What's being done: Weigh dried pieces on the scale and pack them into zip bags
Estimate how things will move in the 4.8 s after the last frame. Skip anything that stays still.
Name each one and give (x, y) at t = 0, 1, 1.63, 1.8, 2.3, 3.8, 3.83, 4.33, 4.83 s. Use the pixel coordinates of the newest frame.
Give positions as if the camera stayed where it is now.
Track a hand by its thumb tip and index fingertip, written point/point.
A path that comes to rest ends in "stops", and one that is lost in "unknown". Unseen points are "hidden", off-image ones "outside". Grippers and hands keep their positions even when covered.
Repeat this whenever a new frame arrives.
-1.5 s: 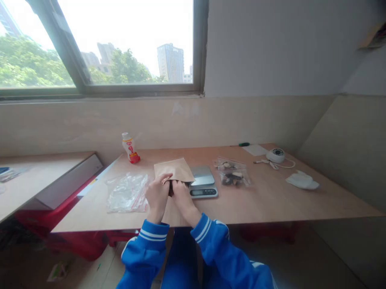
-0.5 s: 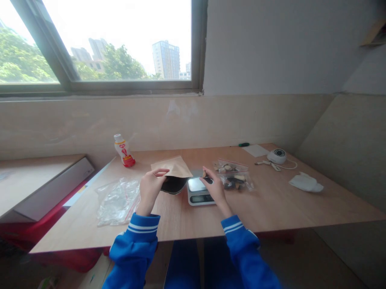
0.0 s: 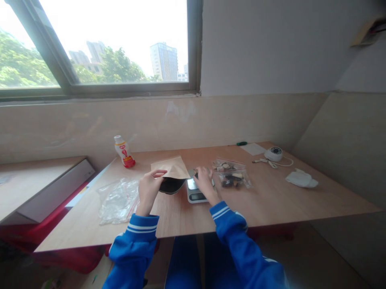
curled tan and dark dried piece: hidden hidden (170, 187) (174, 187) (207, 168) (197, 176) (197, 177) (194, 184) (193, 183)
left hand: (163, 178)/(166, 173) (159, 188)/(163, 181) (161, 180)/(164, 174) (162, 179)/(165, 173) (158, 184)/(163, 177) (158, 187)/(163, 179) stops
right hand: (195, 176)/(195, 170) (167, 190)/(163, 188) (175, 189)/(169, 190) (178, 188)/(174, 186) (202, 174)/(203, 171) (200, 181)/(199, 181) (199, 182)/(197, 182) (200, 185)/(197, 184) (201, 186)/(197, 184)

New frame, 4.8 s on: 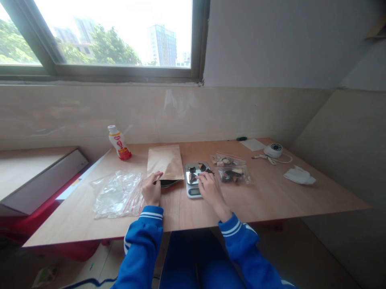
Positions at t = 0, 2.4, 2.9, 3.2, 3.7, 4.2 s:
orange-brown dried piece: hidden hidden hidden (161, 187) (200, 166) (192, 163)
left hand: (157, 181)/(162, 174) (156, 179)/(161, 177) (153, 179)/(160, 176) stops
right hand: (201, 181)/(196, 178) (162, 182)/(151, 182) (158, 183)/(156, 183) (161, 190)/(159, 182) (199, 169)/(200, 163) (192, 163)/(191, 162)

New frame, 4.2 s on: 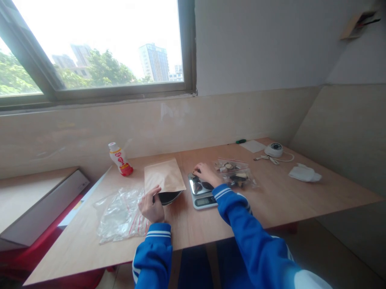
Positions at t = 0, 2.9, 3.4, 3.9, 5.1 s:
left hand: (156, 191)/(160, 189) (161, 192)/(166, 189) (164, 192)/(168, 190) (161, 192)/(165, 188) (160, 192)/(164, 189)

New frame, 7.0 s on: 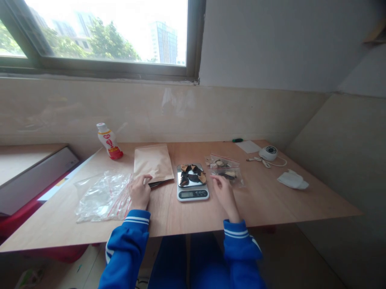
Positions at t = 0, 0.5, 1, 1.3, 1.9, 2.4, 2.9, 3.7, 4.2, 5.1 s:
clear zip bag with red seal: (104, 196) (104, 196) (104, 196) (104, 196) (104, 196) (105, 196) (105, 195) (188, 171) (181, 179) (164, 180)
dark brown dried piece: (199, 172) (200, 170) (207, 166) (214, 192) (223, 198) (199, 169) stops
left hand: (146, 184)/(151, 178) (145, 186)/(151, 179) (145, 186)/(151, 179) (141, 186)/(146, 177) (106, 200)/(104, 191) (112, 203)/(111, 197) (111, 202)/(110, 201) (182, 190)/(179, 177) (181, 199)/(183, 183) (162, 183)/(162, 181)
right hand: (215, 179)/(210, 177) (198, 171)/(199, 171) (209, 162)/(210, 163) (214, 186)/(213, 186) (223, 194)/(222, 193) (201, 165)/(199, 166) (214, 174)/(209, 173) (194, 179)/(188, 178) (189, 183)/(187, 185) (201, 180)/(200, 173)

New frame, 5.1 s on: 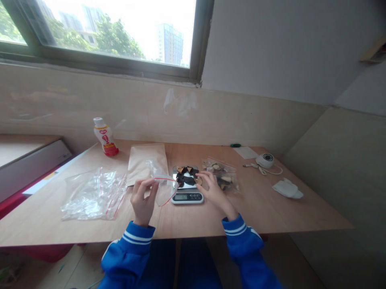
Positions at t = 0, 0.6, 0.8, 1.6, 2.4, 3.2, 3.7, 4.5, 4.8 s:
clear zip bag with red seal: (158, 181) (170, 196) (167, 189) (165, 190) stops
large dark dried piece: (189, 181) (189, 181) (189, 181) (189, 181) (189, 181) (194, 181) (197, 180) (170, 196) (169, 196)
left hand: (156, 184)/(156, 182) (149, 193)/(156, 201) (144, 186)/(153, 188) (152, 190)/(151, 188) stops
right hand: (197, 184)/(196, 176) (183, 182)/(183, 182) (187, 183)/(182, 179) (197, 177)/(196, 175) (186, 172)/(181, 171) (191, 184)/(188, 177) (193, 182)/(192, 176) (179, 175)/(176, 169) (180, 178)/(181, 166)

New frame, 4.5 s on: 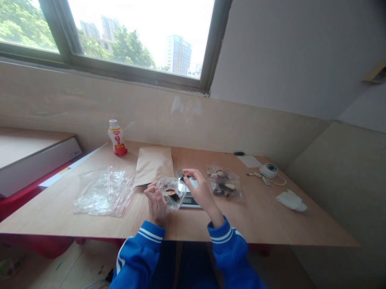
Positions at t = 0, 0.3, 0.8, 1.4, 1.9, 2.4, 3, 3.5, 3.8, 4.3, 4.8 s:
orange-brown dried piece: (186, 173) (186, 174) (186, 177) (186, 176) (186, 180) (186, 174) (174, 188) stops
right hand: (187, 178)/(183, 172) (185, 181)/(186, 169) (185, 181)/(184, 175) (187, 181)/(185, 170) (184, 183)/(183, 178) (185, 177)/(183, 170) (184, 173)/(179, 167) (197, 179)/(193, 177) (195, 179)/(192, 179) (192, 176)/(189, 177) (185, 189)/(182, 182)

